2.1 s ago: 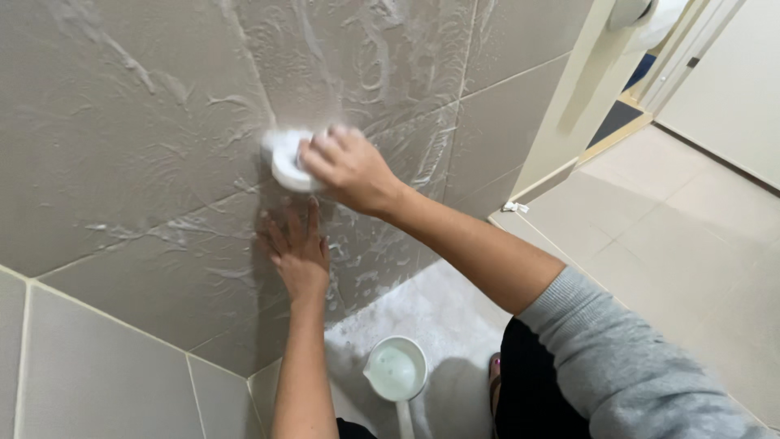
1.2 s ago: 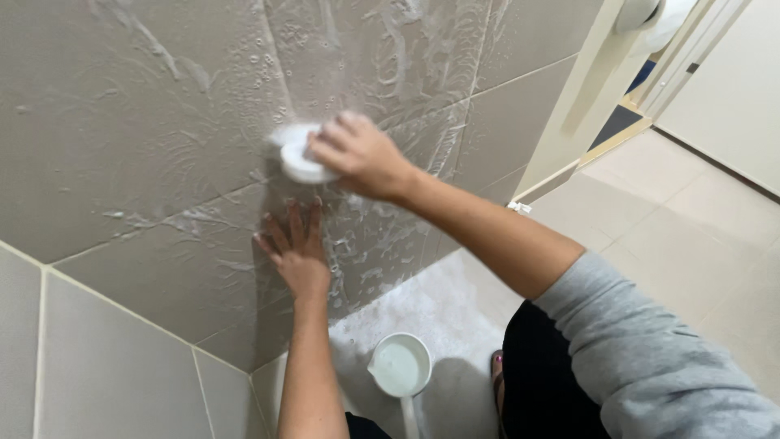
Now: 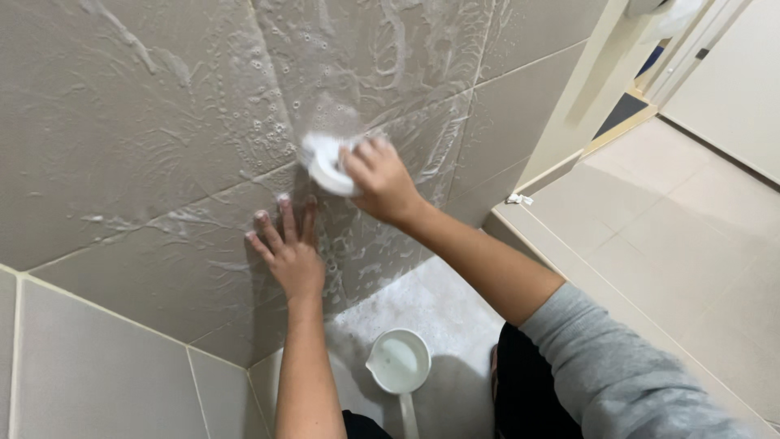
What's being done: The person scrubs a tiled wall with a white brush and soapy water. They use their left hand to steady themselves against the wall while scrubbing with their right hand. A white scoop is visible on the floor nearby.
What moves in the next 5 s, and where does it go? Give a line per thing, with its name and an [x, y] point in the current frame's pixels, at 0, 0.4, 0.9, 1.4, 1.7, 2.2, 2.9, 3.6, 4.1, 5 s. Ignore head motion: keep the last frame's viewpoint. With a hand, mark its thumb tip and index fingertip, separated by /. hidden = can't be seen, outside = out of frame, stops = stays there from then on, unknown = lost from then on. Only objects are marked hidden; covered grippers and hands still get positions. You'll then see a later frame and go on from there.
white scrub brush: [328, 165] [365, 142] [398, 165] [428, 142] [387, 169] [327, 180] [288, 102] [292, 191] [302, 180] [289, 214]
left hand: [308, 242]/[313, 203] [310, 242]/[314, 201] [313, 242]/[311, 201] [314, 244]/[312, 200] [313, 244]/[313, 202] [303, 247]/[267, 217] [291, 259]/[256, 224] [299, 237]/[249, 214] [295, 246]/[247, 217] [283, 254]/[246, 223]
right hand: [338, 172]/[342, 154] [366, 162]/[380, 148] [398, 171]/[412, 158] [420, 156]/[437, 145] [390, 176]/[404, 162] [342, 180]/[346, 167] [310, 131]/[310, 106] [304, 181]/[302, 181] [310, 178]/[309, 170] [304, 211]/[289, 200]

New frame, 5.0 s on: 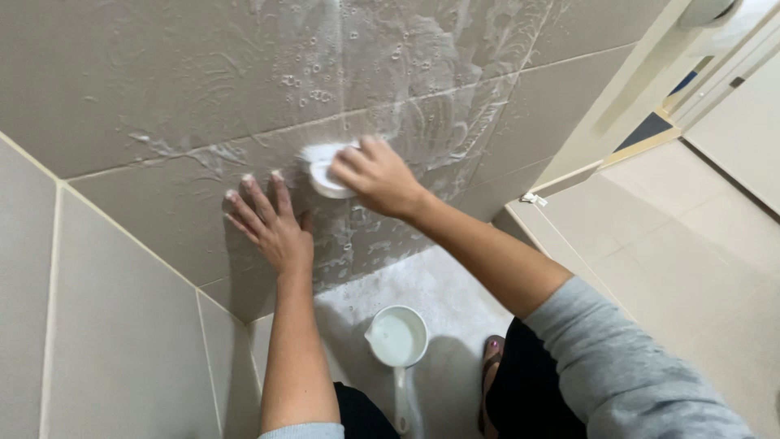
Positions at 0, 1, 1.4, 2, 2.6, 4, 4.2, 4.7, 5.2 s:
white scrub brush: [328, 168] [364, 143] [370, 161] [290, 141] [266, 178] [273, 160] [288, 158] [333, 160] [408, 131]
left hand: [307, 212]/[279, 173] [303, 217]/[279, 176] [304, 218]/[279, 177] [303, 218]/[281, 179] [300, 216]/[237, 191] [305, 225]/[259, 186] stops
right hand: [343, 168]/[330, 155] [372, 158]/[371, 146] [371, 173]/[379, 161] [303, 162]/[306, 148] [284, 181]/[274, 168] [282, 182]/[283, 156] [309, 171]/[304, 153] [345, 170]/[356, 161] [399, 146]/[416, 135]

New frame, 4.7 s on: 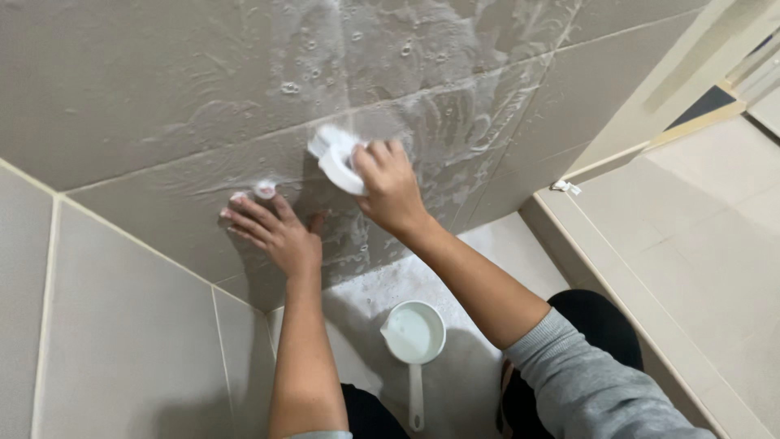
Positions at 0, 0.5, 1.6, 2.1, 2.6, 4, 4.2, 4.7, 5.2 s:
white scrub brush: [338, 159] [420, 124] [501, 98] [510, 107] [540, 97] [442, 175] [401, 199] [395, 215] [431, 211]
left hand: [315, 223]/[265, 185] [320, 219]/[266, 186] [347, 191]/[329, 158] [352, 197]/[325, 159] [352, 198]/[326, 159] [342, 218]/[336, 175] [342, 221]/[337, 178] [361, 227]/[380, 186] [354, 225]/[380, 187]
right hand: [350, 169]/[362, 159] [410, 142]/[429, 129] [494, 112]/[515, 94] [499, 122]/[521, 105] [519, 109]/[542, 104] [425, 185]/[446, 181] [394, 208]/[415, 200] [388, 224]/[406, 215] [414, 214]/[432, 212]

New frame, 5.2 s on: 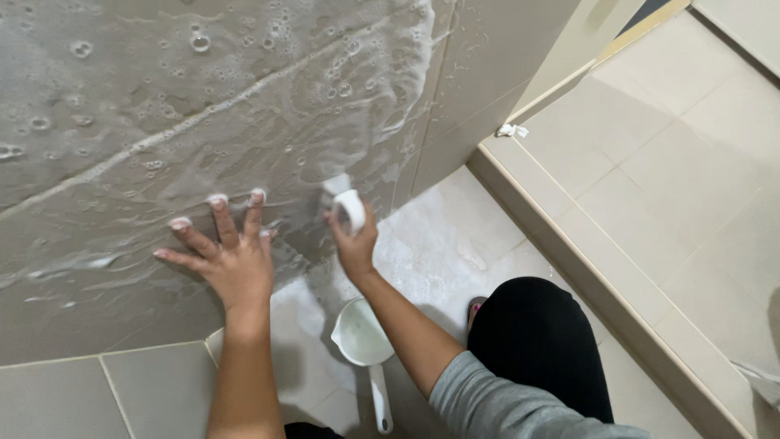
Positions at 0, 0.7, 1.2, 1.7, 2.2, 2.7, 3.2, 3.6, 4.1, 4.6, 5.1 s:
white scrub brush: [344, 202] [365, 165] [385, 160] [404, 157] [421, 154] [437, 142] [447, 110] [459, 97] [482, 31] [461, 29] [435, 89]
left hand: [256, 234]/[266, 190] [288, 220]/[253, 200] [293, 224]/[252, 203] [296, 228]/[253, 203] [298, 227]/[251, 202] [298, 227]/[252, 201] [300, 227]/[252, 200] [301, 223]/[256, 197] [290, 227]/[263, 189] [289, 223]/[263, 190] [294, 216]/[260, 192]
right hand: [323, 211]/[346, 204] [355, 172]/[374, 161] [377, 164]/[397, 150] [397, 155]/[412, 151] [414, 147]/[433, 137] [432, 132]/[445, 128] [440, 103]/[459, 96] [450, 86]/[469, 78] [467, 24]/[488, 16] [443, 33]/[475, 6] [422, 98]/[449, 73]

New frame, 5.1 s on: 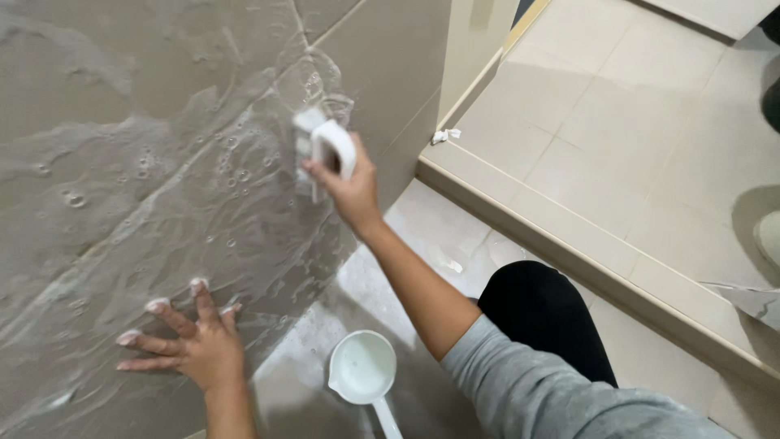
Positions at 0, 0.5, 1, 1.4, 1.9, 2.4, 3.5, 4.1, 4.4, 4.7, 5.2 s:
white scrub brush: [322, 150] [336, 192] [350, 210] [342, 217] [331, 246] [332, 256] [243, 339] [251, 341] [213, 369] [244, 320] [243, 291]
left hand: [243, 294]/[197, 286] [247, 301]/[196, 292] [246, 305]/[194, 296] [245, 306]/[190, 301] [248, 308]/[197, 299] [250, 304]/[202, 298] [173, 380]/[84, 399] [134, 401]/[47, 425] [136, 405]/[50, 424] [133, 409]/[49, 421] [147, 381]/[58, 404]
right hand: [310, 163]/[331, 132] [326, 197]/[342, 180] [343, 207]/[359, 195] [338, 215]/[353, 206] [319, 254]/[334, 239] [318, 269]/[332, 258] [251, 348]/[256, 329] [248, 351]/[258, 336] [230, 372]/[229, 363] [235, 335]/[248, 320] [223, 314]/[245, 299]

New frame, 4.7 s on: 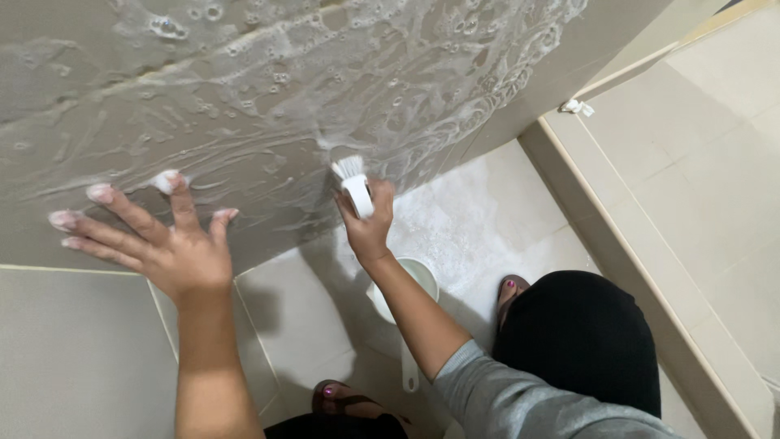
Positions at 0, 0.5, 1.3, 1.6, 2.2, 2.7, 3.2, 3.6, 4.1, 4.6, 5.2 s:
white scrub brush: [353, 185] [385, 152] [362, 172] [281, 191] [326, 181] [299, 182] [317, 166] [313, 168] [364, 136] [430, 88] outside
left hand: [242, 215]/[172, 183] [249, 197]/[176, 172] [239, 215]/[178, 177] [229, 211]/[186, 171] [219, 211]/[190, 164] [218, 210]/[190, 162] [216, 211]/[189, 159] [240, 202]/[171, 164] [314, 178]/[271, 125] [334, 173]/[312, 101] [297, 170]/[304, 107]
right hand: [338, 196]/[356, 188] [357, 166]/[381, 162] [340, 192]/[371, 176] [283, 210]/[304, 187] [309, 198]/[333, 184] [287, 200]/[312, 188] [300, 187]/[325, 176] [315, 189]/[329, 170] [365, 168]/[380, 142] [419, 117]/[445, 85] outside

